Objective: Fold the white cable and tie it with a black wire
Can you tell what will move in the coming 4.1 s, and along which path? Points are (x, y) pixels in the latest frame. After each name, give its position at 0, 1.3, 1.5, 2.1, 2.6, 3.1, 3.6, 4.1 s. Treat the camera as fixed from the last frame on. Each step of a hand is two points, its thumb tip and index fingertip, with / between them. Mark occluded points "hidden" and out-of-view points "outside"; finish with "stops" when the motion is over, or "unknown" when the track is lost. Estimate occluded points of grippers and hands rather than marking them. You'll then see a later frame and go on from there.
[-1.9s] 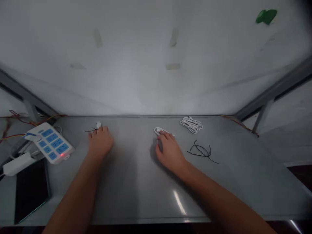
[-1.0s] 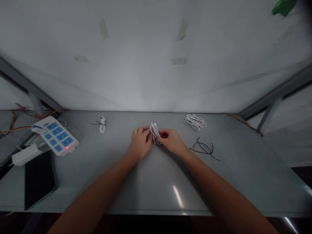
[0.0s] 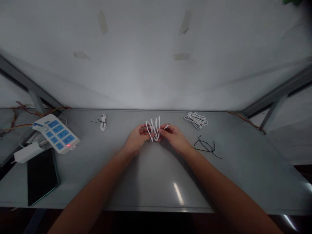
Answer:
white cable: (154, 130) (154, 128) (160, 123) (158, 124) (156, 123) (156, 124) (154, 132) (157, 140)
left hand: (154, 134)/(150, 126) (109, 114)/(107, 114) (139, 123)/(140, 124) (151, 133)/(152, 131) (152, 134)/(153, 133) (151, 133)/(152, 133) (137, 126)/(136, 135) (152, 133)/(153, 134)
right hand: (157, 129)/(158, 132) (212, 107)/(208, 110) (184, 117)/(181, 122) (165, 133)/(164, 132) (164, 134)/(161, 134) (165, 134)/(162, 133) (167, 132)/(171, 131) (159, 139)/(160, 133)

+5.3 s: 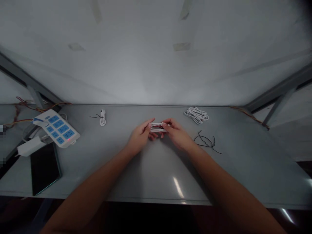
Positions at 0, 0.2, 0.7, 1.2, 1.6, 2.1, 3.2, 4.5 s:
white cable: (158, 127) (157, 129) (154, 130) (153, 129) (153, 129) (153, 123) (155, 127) (150, 133)
black twist tie: hidden hidden hidden hidden (187, 129) (162, 123) (149, 125) (154, 131)
left hand: (152, 123)/(155, 120) (152, 126)/(154, 124) (149, 127)/(151, 126) (148, 127)/(149, 124) (150, 127)/(150, 126) (147, 124)/(149, 123) (151, 127)/(150, 128) (151, 133)/(155, 132)
right hand: (160, 123)/(161, 125) (181, 123)/(181, 124) (205, 139)/(206, 140) (213, 131)/(211, 133) (191, 137)/(190, 140) (165, 132)/(162, 132) (154, 137)/(151, 135) (159, 133)/(154, 137)

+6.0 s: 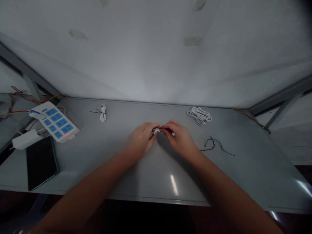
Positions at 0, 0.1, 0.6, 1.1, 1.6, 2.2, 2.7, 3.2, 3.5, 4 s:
white cable: (156, 131) (157, 131) (162, 130) (159, 129) (163, 127) (156, 131) (159, 135) (159, 127) (154, 120) (149, 120)
black twist tie: (159, 129) (160, 129) (163, 130) (162, 129) (164, 128) (159, 131) (162, 132) (161, 123) (155, 118) (149, 118)
left hand: (155, 133)/(159, 127) (155, 133)/(160, 128) (156, 135)/(162, 134) (159, 134)/(161, 127) (154, 128)/(162, 139) (161, 131)/(164, 130) (157, 136)/(164, 135) (157, 133)/(164, 126) (147, 127)/(155, 119) (144, 126)/(146, 118)
right hand: (163, 130)/(159, 130) (163, 130)/(160, 131) (163, 129)/(164, 133) (164, 134)/(161, 136) (167, 129)/(167, 132) (161, 135)/(160, 137) (162, 131)/(165, 135) (164, 124)/(162, 125) (167, 127)/(164, 118) (161, 127)/(163, 116)

